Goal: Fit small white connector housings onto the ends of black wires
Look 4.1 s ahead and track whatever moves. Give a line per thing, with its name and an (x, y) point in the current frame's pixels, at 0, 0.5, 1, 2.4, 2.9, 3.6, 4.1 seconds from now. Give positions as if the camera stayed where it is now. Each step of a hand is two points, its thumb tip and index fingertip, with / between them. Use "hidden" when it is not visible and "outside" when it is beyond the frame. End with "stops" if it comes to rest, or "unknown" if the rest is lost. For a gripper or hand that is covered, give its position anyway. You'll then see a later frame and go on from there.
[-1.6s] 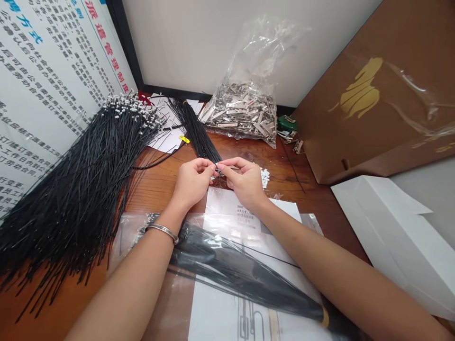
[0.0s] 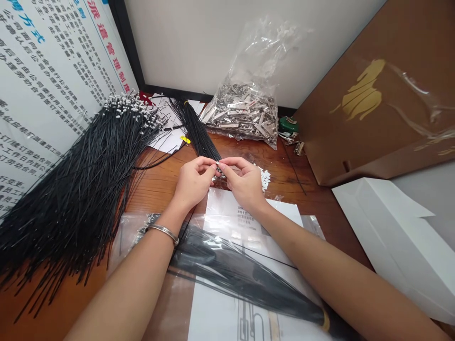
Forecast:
thin black wire with white connector end: (189, 221) (188, 223) (192, 222) (193, 243) (195, 240) (180, 216) hidden
left hand: (217, 166)/(218, 166) (218, 166)/(218, 167) (220, 165)/(219, 171) (220, 164)/(219, 170) (229, 175)/(230, 180) (230, 167)/(232, 159) (138, 132)/(155, 125)
right hand: (218, 164)/(220, 163) (217, 166)/(218, 164) (222, 160)/(223, 161) (218, 162)/(219, 167) (227, 155)/(228, 166) (249, 141)/(235, 155) (218, 168)/(217, 165)

